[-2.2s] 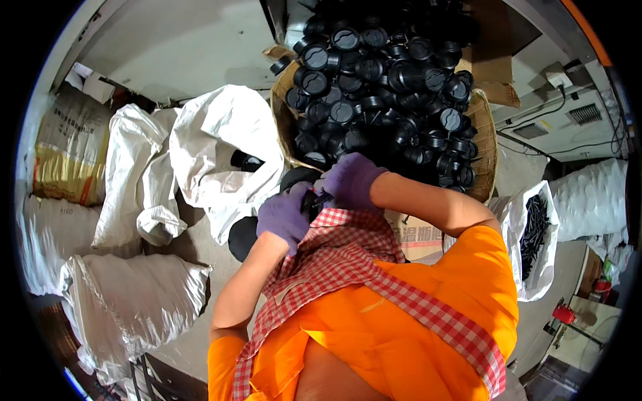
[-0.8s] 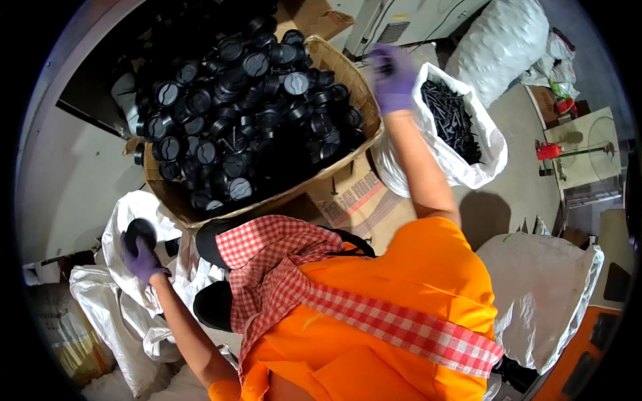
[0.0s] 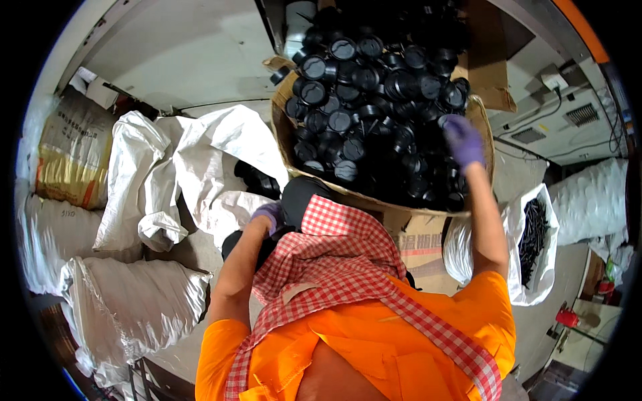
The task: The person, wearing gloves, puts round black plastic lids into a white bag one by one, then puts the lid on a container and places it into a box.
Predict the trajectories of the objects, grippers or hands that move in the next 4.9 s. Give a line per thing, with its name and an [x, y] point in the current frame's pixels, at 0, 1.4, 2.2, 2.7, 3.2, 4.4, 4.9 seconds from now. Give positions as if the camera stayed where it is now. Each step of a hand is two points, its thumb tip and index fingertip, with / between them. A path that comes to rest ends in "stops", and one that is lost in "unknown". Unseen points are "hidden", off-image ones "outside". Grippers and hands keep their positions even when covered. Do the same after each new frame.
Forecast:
round black plastic lid: hidden hidden [300, 225] [263, 235] [268, 192] hidden hidden
round black plastic lid: hidden hidden hidden hidden hidden [287, 189] [287, 208]
left hand: [283, 220]/[281, 212] [275, 197]/[267, 180] [296, 229]/[299, 211] [283, 244]/[284, 226] [267, 201]/[261, 174] [286, 201]/[285, 172] [286, 211]/[287, 192]
right hand: [452, 128]/[452, 119] [369, 152]/[367, 133] [323, 225]/[314, 208] [329, 256]/[333, 258] [347, 161]/[346, 149] [337, 186]/[321, 158] [314, 204]/[305, 186]

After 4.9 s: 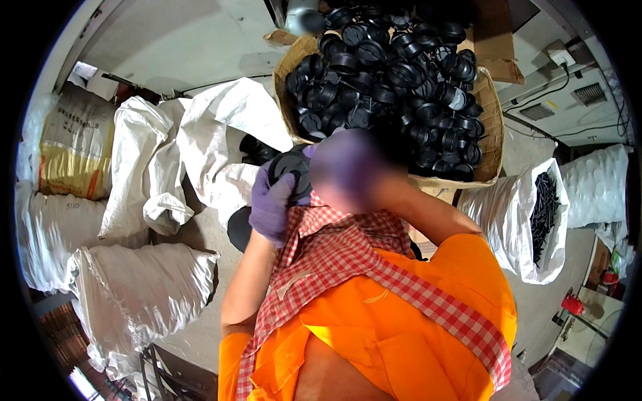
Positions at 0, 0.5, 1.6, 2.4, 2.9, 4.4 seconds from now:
round black plastic lid: hidden hidden [315, 164] [266, 166] [261, 150] hidden
left hand: [289, 177]/[290, 159] [304, 196]/[306, 173] [317, 164]/[322, 145] [284, 184]/[283, 151] [270, 163]/[251, 131] [284, 155]/[273, 130]
right hand: [318, 169]/[309, 151] [317, 188]/[320, 177] [340, 140]/[336, 124] [331, 182]/[331, 175] [386, 67]/[388, 58] [301, 121]/[292, 108]

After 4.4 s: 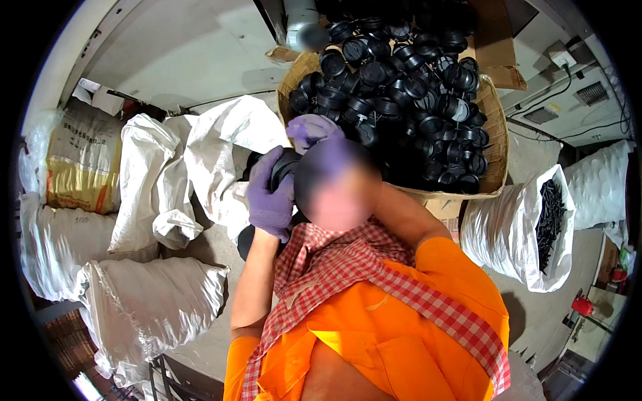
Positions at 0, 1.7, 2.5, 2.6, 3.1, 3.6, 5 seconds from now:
round black plastic lid: hidden [281, 196] [269, 145] [270, 148] [280, 182] hidden hidden
left hand: [288, 178]/[276, 153] [289, 206]/[290, 176] [269, 149]/[283, 139] [272, 157]/[276, 144] [277, 182]/[274, 165] [273, 192]/[268, 171] [306, 179]/[304, 160]
right hand: [304, 142]/[294, 130] [309, 180]/[302, 176] [303, 172]/[294, 169] [302, 175]/[292, 171] [310, 180]/[304, 168] [311, 193]/[299, 183] [364, 144]/[360, 124]

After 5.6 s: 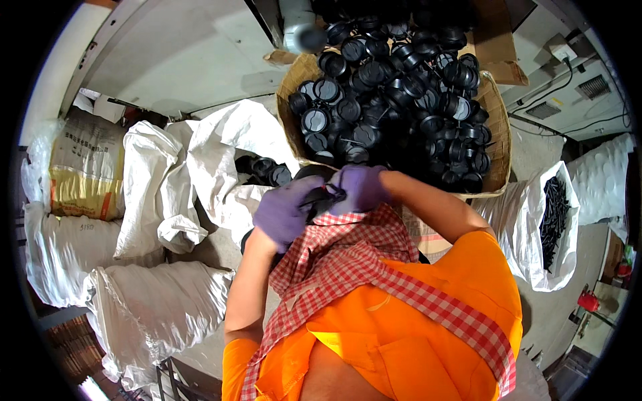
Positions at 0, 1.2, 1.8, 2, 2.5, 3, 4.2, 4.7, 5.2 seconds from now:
round black plastic lid: hidden hidden [311, 196] [321, 212] [314, 205] [260, 190] hidden hidden hidden
round black plastic lid: hidden hidden [296, 148] [326, 161] [341, 186] [357, 215] hidden hidden hidden
bunch of black plastic sprues: [336, 191] hidden [375, 163] [342, 186] [339, 185] [357, 166] [555, 196] hidden hidden
left hand: [306, 201]/[310, 178] [317, 193]/[310, 171] [309, 194]/[313, 177] [319, 209]/[325, 195] [308, 193]/[312, 185] [285, 211]/[288, 184] [271, 181]/[255, 165] [275, 184]/[264, 170] [298, 179]/[291, 164]
right hand: [336, 213]/[342, 204] [409, 128]/[407, 123] [353, 163]/[339, 144] [337, 194]/[322, 183] [331, 196]/[329, 184] [349, 202]/[348, 206] [564, 195]/[575, 202] [489, 126]/[494, 118] [407, 140]/[403, 137]

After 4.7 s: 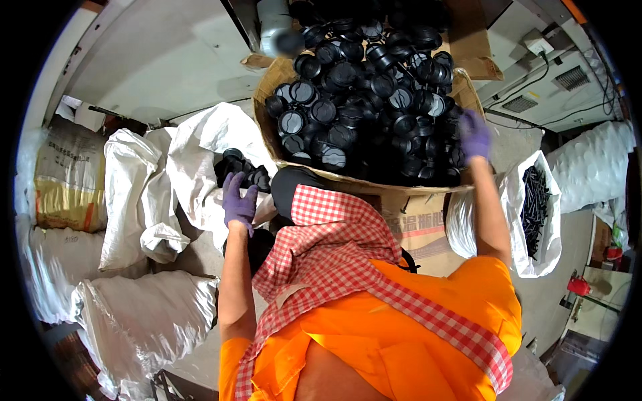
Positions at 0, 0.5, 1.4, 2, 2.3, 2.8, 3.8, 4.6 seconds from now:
round black plastic lid: hidden hidden [285, 201] [266, 199] hidden hidden hidden hidden
left hand: [254, 187]/[242, 174] [275, 181]/[268, 167] [281, 192]/[280, 174] [285, 211]/[283, 189] [299, 207]/[302, 181] [258, 192]/[270, 157] [359, 285]/[381, 254] [361, 280]/[376, 252]
right hand: [465, 120]/[470, 112] [382, 138]/[379, 135] [308, 199]/[302, 182] [313, 218]/[312, 210] [298, 165]/[289, 159] [407, 81]/[418, 73] [403, 94]/[413, 81] [400, 92]/[409, 80]

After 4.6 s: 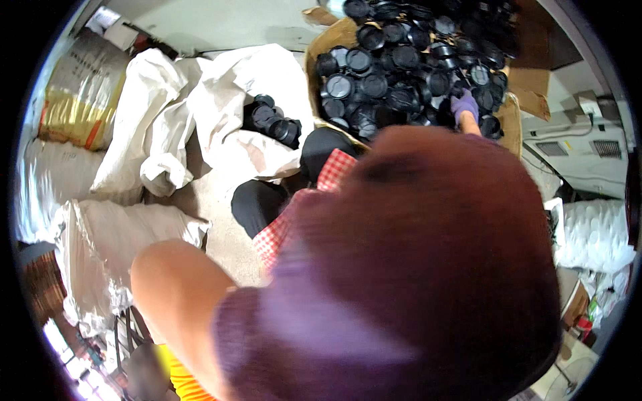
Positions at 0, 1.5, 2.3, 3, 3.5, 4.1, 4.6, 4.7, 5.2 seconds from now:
round black plastic lid: hidden [326, 156] [346, 162] hidden hidden hidden hidden hidden hidden
round black plastic lid: hidden [373, 162] [345, 137] hidden hidden hidden hidden hidden hidden
round black plastic lid: hidden [456, 104] [456, 104] [456, 104] [460, 108] [344, 153] [330, 167] [313, 144] [316, 129]
round black plastic lid: hidden hidden hidden hidden hidden hidden [382, 197] [373, 194] [333, 142]
bunch of black plastic sprues: hidden hidden hidden hidden hidden hidden [373, 160] [393, 142] [422, 119]
left hand: [441, 270]/[460, 244] [326, 162]/[338, 147] [342, 167]/[342, 127] [326, 165]/[323, 137] [322, 173]/[326, 148] [322, 159]/[338, 134] [318, 165]/[327, 139] [323, 170]/[328, 145] [305, 139]/[310, 102]
right hand: [452, 97]/[464, 89] [366, 164]/[359, 120] [361, 124]/[354, 114] [459, 111]/[456, 107] [444, 130]/[442, 114] [368, 158]/[366, 127] [355, 192]/[350, 189] [361, 171]/[353, 169] [419, 124]/[421, 119]

